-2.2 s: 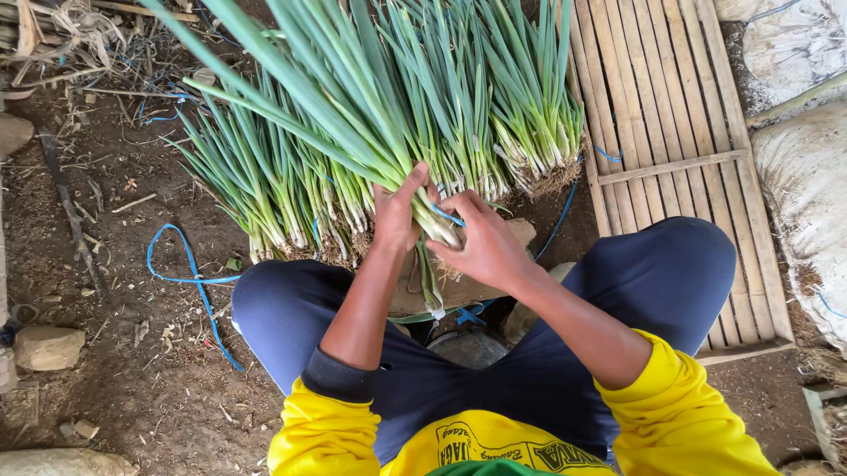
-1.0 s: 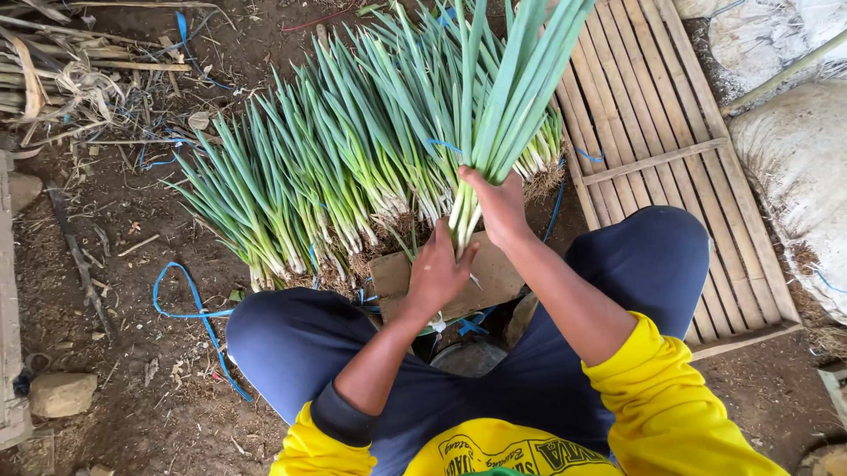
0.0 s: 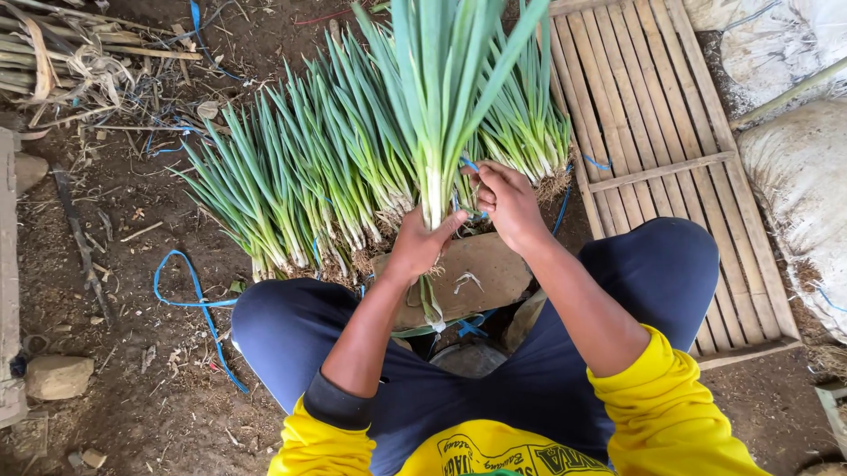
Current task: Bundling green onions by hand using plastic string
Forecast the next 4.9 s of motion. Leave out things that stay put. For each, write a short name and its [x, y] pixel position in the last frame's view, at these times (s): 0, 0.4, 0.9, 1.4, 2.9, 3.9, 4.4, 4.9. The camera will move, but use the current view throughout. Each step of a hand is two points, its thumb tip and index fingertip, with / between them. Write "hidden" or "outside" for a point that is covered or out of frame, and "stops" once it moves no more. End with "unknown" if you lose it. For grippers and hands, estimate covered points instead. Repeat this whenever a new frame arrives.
bunch of green onions: [439, 132] [445, 128] [475, 137] [489, 144] [423, 176] [429, 170] stops
blue plastic string: [468, 169] [467, 240] [429, 171] [423, 203] [423, 238] [420, 244] [424, 239] [422, 230]
left hand: [460, 213]/[454, 223] [451, 206]/[446, 207] [456, 210]/[436, 185] [452, 226]/[443, 187] [417, 235]/[429, 245] [424, 236]/[422, 239] stops
right hand: [483, 174]/[464, 166] [456, 199]/[447, 198] [446, 195]/[439, 186] [461, 215]/[442, 202] [436, 246]/[443, 231] [439, 241]/[438, 238] [434, 239]/[435, 236] [436, 235]/[442, 230]

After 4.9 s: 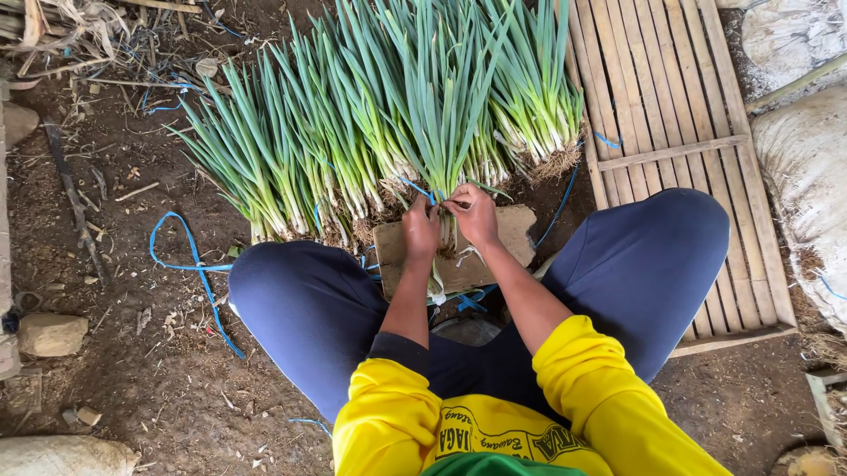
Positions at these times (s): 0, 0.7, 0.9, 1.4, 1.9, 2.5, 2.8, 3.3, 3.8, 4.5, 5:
blue plastic string: [429, 197] [435, 191] [441, 194] [446, 189] [454, 193] [445, 206] [441, 212] [439, 210] [442, 216] stops
left hand: [436, 208]/[432, 206] [435, 209]/[442, 203] [433, 213]/[442, 189] [439, 213]/[444, 195] [446, 208]/[447, 204] [436, 221]/[441, 217] [436, 213]/[440, 210] [434, 212]/[440, 208] [435, 214]/[439, 214] [428, 209]/[435, 210] [428, 214]/[427, 215]
right hand: [443, 202]/[449, 197] [444, 208]/[438, 198] [447, 209]/[441, 199] [449, 206]/[445, 198] [451, 201]/[450, 195] [451, 213]/[450, 211] [446, 221]/[447, 211] [444, 216]/[449, 217] [443, 219]/[448, 215] [437, 219]/[437, 215] [450, 223]/[446, 221]

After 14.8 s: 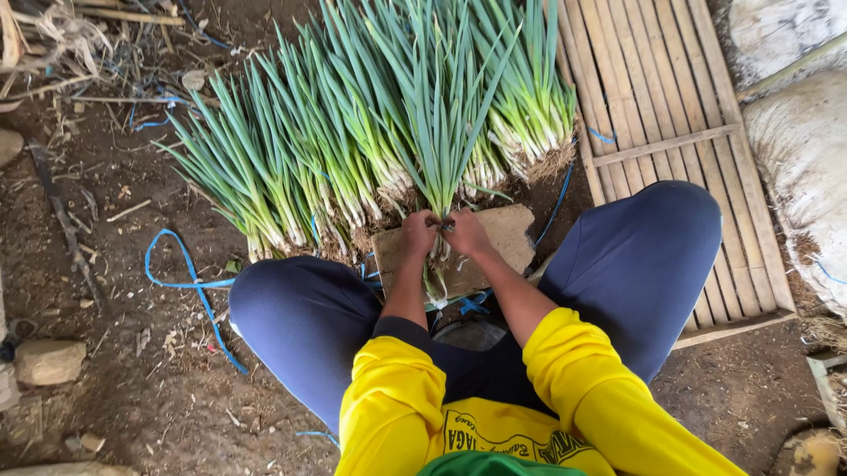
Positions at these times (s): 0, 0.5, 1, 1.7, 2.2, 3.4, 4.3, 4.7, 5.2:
bunch of green onions: [441, 143] [446, 143] [446, 144] [441, 143] [443, 144] [443, 144] [435, 139] [438, 129] [463, 100]
blue plastic string: [441, 222] [444, 223] [446, 223] [443, 223] [447, 224] [447, 228] [446, 232] [454, 235] [462, 229]
left hand: [433, 224]/[438, 221] [438, 222]/[442, 219] [438, 222]/[442, 220] [440, 222]/[442, 221] [436, 222]/[438, 219] [431, 221]/[434, 226] [465, 182]/[434, 196] [439, 177]/[431, 179] [487, 196]/[444, 139]
right hand: [440, 228]/[445, 221] [445, 227]/[449, 222] [449, 224]/[455, 217] [443, 224]/[450, 224] [454, 226]/[455, 223] [460, 232]/[462, 229] [433, 250]/[435, 231] [449, 228]/[467, 202] [444, 189]/[476, 126]

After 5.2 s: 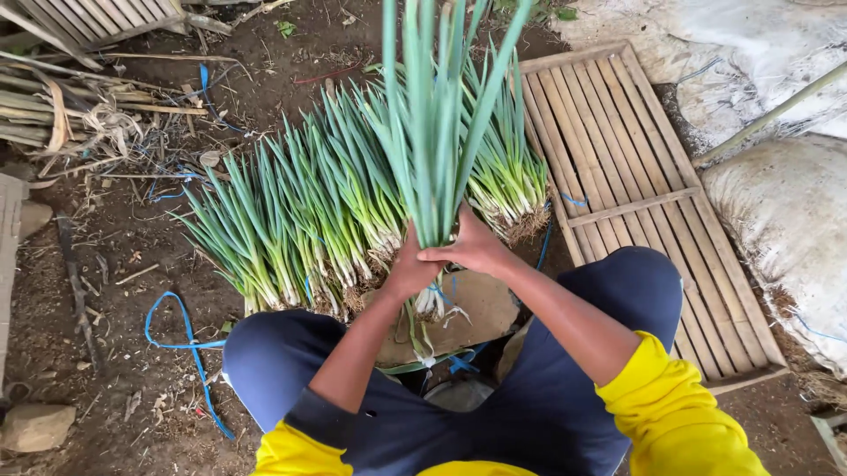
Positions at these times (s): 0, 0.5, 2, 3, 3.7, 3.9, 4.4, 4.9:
bunch of green onions: [431, 178] [437, 188] [371, 190] [444, 187] [363, 175] [358, 191] [553, 96] [573, 109]
blue plastic string: [435, 288] [431, 291] [426, 265] [444, 291] [443, 312] [463, 303] [541, 167] [573, 165]
left hand: [458, 258]/[420, 209] [437, 241]/[422, 224] [422, 229]/[379, 220] [453, 261]/[432, 233] [413, 219]/[377, 204] [379, 191]/[352, 194] [395, 193]/[399, 180] [408, 206]/[414, 196]
right hand: [414, 253]/[444, 199] [445, 213]/[444, 221] [423, 237]/[427, 228] [428, 235]/[445, 197] [390, 288]/[405, 232] [404, 274]/[408, 235] [526, 130]/[551, 97] [561, 140]/[580, 120]

